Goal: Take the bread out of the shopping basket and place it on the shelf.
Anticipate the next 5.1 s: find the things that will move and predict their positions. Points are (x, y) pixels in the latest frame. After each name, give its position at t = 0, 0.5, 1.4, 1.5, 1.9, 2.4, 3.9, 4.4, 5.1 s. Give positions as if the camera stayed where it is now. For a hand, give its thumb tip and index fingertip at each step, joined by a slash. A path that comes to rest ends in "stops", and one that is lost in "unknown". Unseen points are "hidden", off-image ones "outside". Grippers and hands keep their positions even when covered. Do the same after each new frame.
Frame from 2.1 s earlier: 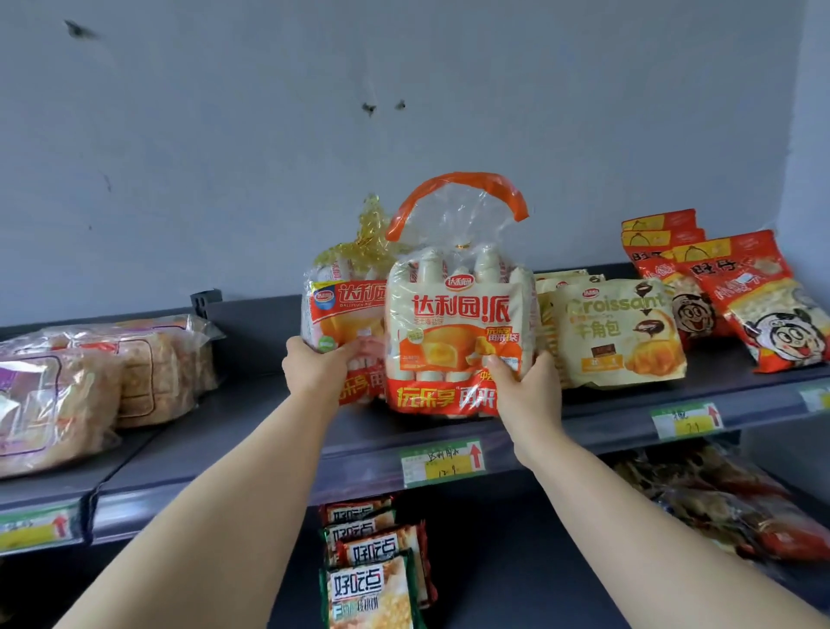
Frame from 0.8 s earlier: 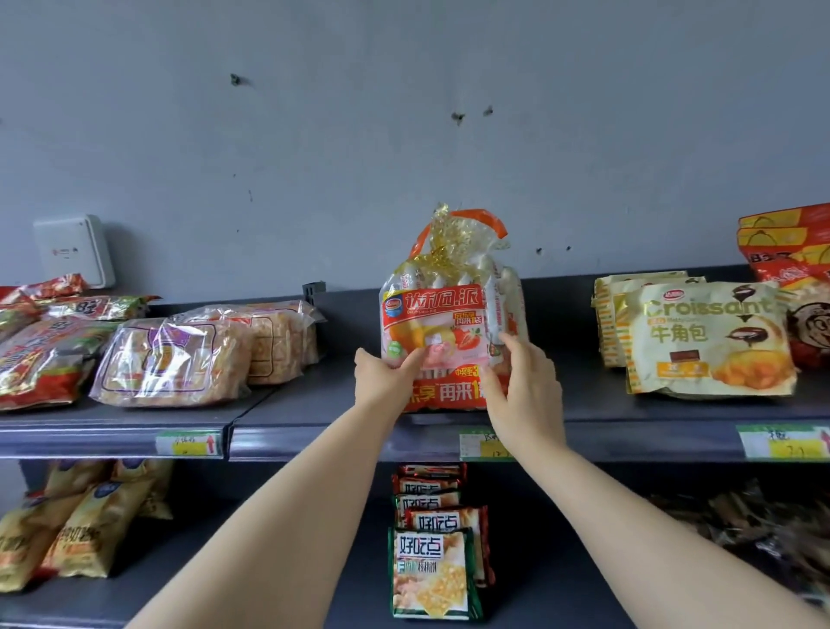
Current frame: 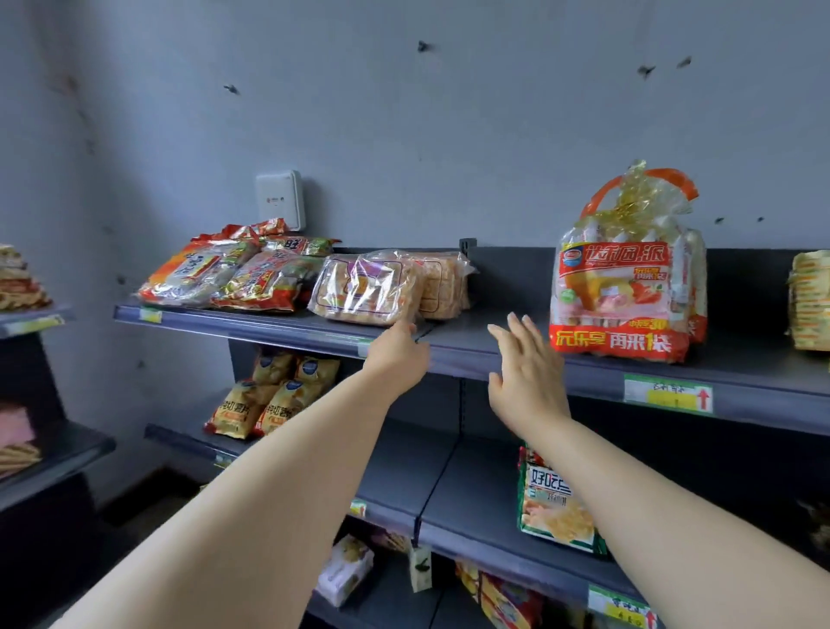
orange rice cracker bag with handle: (195, 271) (195, 271) (195, 271) (195, 271) (205, 273) (216, 274) (228, 255) (211, 254) (211, 254)
left hand: (420, 339)/(410, 321) (137, 359)/(152, 356) (131, 298)/(128, 296) (137, 293)/(136, 290) (156, 289)/(139, 275) (167, 295)/(163, 279) (194, 292)/(181, 265) (204, 282)/(209, 265) (244, 290)/(239, 261)
right hand: (496, 367)/(494, 317) (222, 382)/(228, 338) (188, 297)/(194, 278) (188, 292)/(193, 274) (180, 292)/(196, 274) (191, 300)/(206, 272) (205, 289)/(215, 283) (210, 275)/(217, 262) (268, 287)/(295, 268)

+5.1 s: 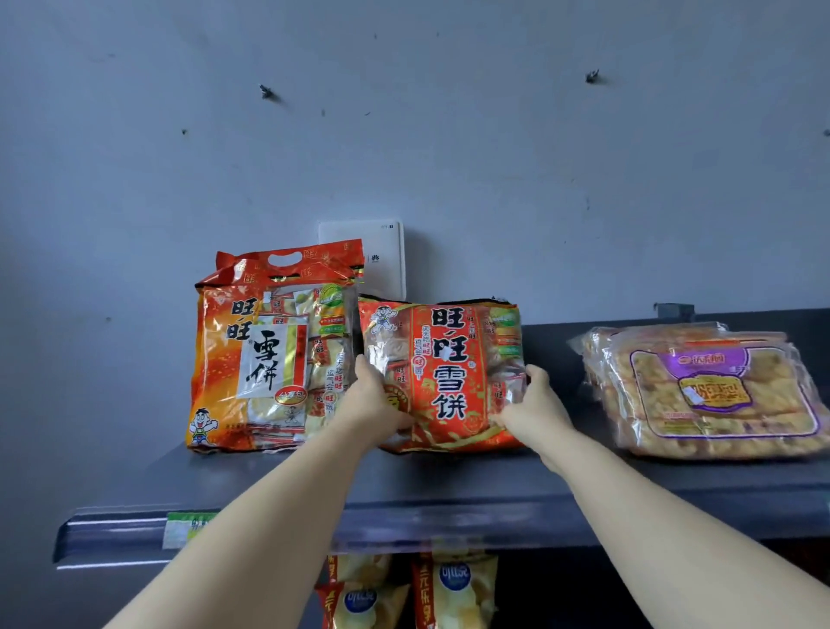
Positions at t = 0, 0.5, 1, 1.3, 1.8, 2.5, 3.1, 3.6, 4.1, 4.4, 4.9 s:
red rice cracker bag: (444, 376) (430, 380) (428, 374) (429, 353) (436, 371) stops
clear pastry pack with purple label: (713, 393) (713, 393) (713, 393) (713, 393) (713, 393) (713, 393) (713, 393) (713, 393) (737, 396) (758, 393) (760, 393)
left hand: (415, 423)/(366, 367) (390, 423)/(356, 355) (414, 423)/(354, 362) (422, 354)/(374, 355) (414, 398)/(362, 387) (408, 413)/(396, 376) (454, 496)/(465, 443) (612, 474)/(581, 419) (683, 416)/(605, 394) (695, 429)/(646, 400) (736, 438)/(627, 387)
right hand: (494, 412)/(525, 370) (476, 432)/(504, 357) (466, 428)/(509, 362) (482, 353)/(502, 339) (483, 370)/(502, 344) (491, 392)/(504, 357) (561, 495)/(557, 451) (722, 483)/(722, 454) (794, 425)/outside (792, 426)/outside (792, 435)/outside

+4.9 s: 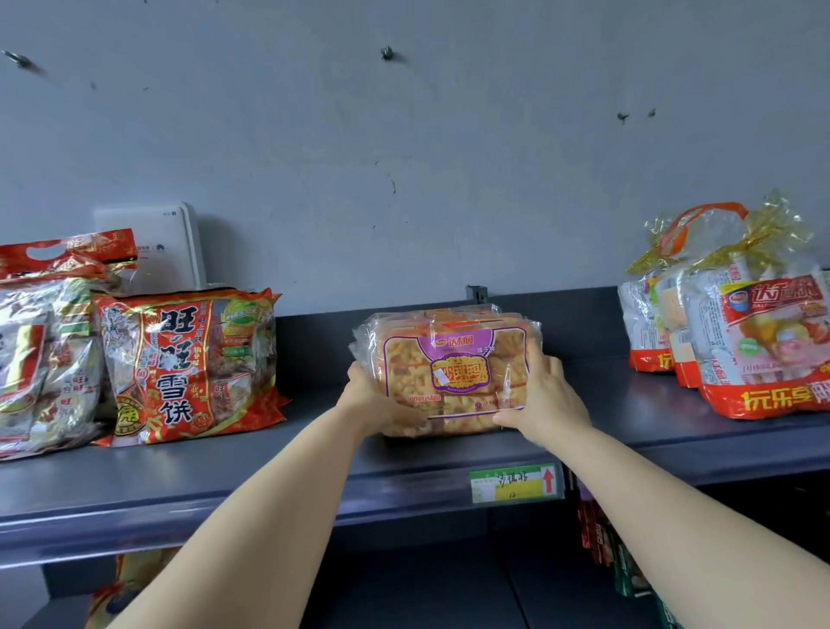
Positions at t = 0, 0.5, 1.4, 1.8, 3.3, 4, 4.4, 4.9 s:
strawberry pie bag with gold tie: (768, 337) (768, 337) (768, 337) (768, 337) (768, 337) (788, 336) (735, 336) (746, 329)
left hand: (430, 421)/(370, 374) (446, 410)/(388, 367) (411, 370)/(373, 378) (410, 368)/(358, 345) outside outside/(815, 396) (786, 373)/(723, 351) (815, 353)/(746, 328)
right hand: (490, 413)/(531, 326) (488, 403)/(534, 328) (509, 395)/(541, 328) (512, 394)/(523, 330) outside outside outside outside

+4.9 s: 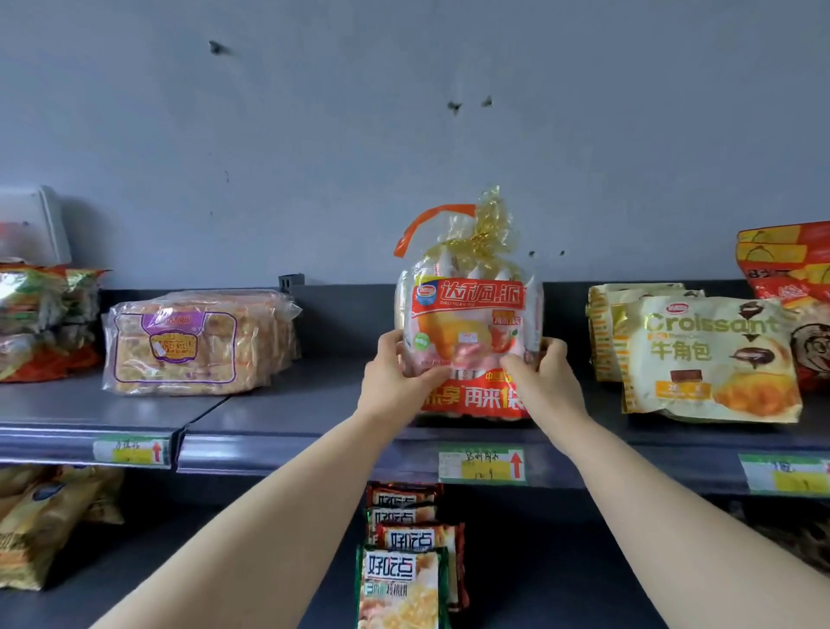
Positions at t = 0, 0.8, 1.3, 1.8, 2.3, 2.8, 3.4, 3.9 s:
strawberry pie bag with gold tie: (469, 337) (481, 346) (447, 340) (447, 338) (446, 335) (440, 339) stops
cream croissant bag: (711, 359) (711, 359) (711, 359) (711, 359) (711, 359) (711, 359) (710, 356) (740, 356)
left hand: (451, 366)/(414, 335) (466, 359)/(432, 337) (424, 342)/(397, 338) (435, 385)/(409, 304) (438, 379)/(410, 304) (459, 388)/(470, 370) (690, 378)/(618, 340) (722, 368)/(663, 332)
right hand: (501, 351)/(530, 343) (505, 358)/(525, 337) (475, 359)/(516, 309) (467, 389)/(491, 314) (461, 376)/(496, 313) (574, 393)/(562, 364) (788, 384)/(821, 349) (825, 380)/outside

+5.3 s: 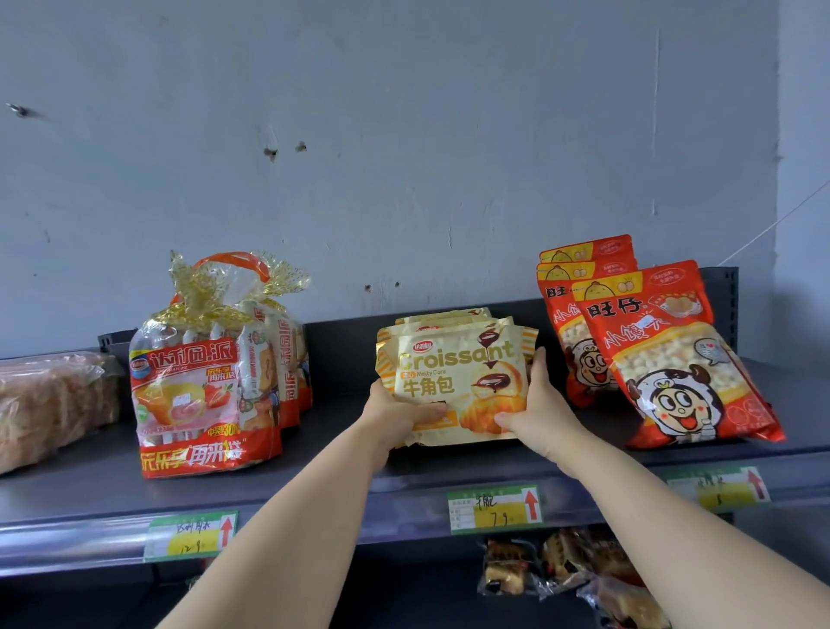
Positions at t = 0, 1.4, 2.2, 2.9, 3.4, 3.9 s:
left hand: (455, 398)/(418, 383) (430, 395)/(407, 374) (411, 411)/(370, 361) (415, 439)/(401, 373) (593, 427)/(567, 360) (658, 367)/(607, 373)
right hand: (488, 413)/(534, 339) (501, 413)/(510, 331) (501, 392)/(522, 330) (506, 443)/(526, 382) (660, 426)/(693, 375) (715, 356)/(762, 333)

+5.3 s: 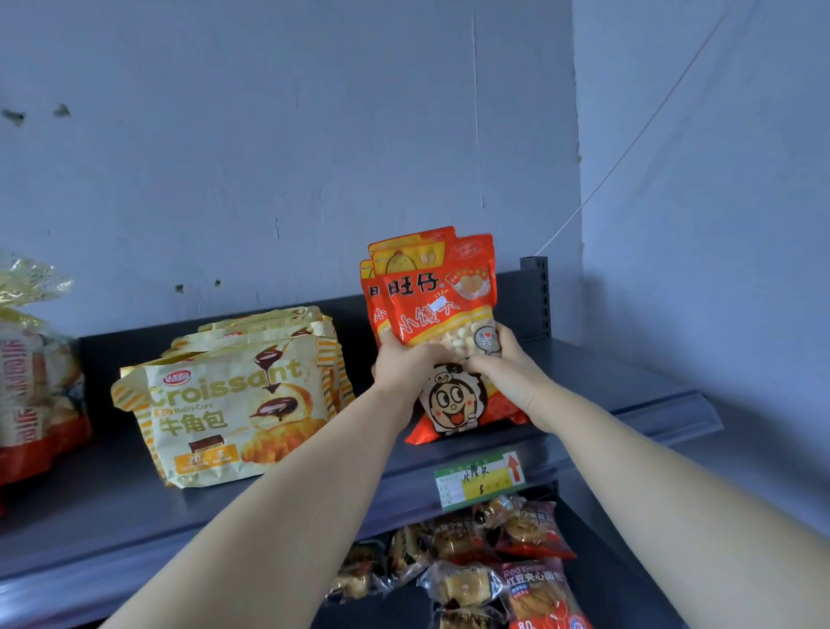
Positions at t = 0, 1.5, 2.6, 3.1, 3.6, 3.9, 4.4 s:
red Wangzai mini bun snack bag: (450, 337) (478, 318) (463, 317) stops
left hand: (458, 349)/(415, 326) (518, 385)/(435, 320) unknown
right hand: (458, 357)/(477, 318) (513, 389)/(498, 321) (448, 371)/(485, 292) (447, 373)/(483, 294) (439, 372)/(475, 293) (471, 371)/(476, 298) (500, 372)/(482, 308)

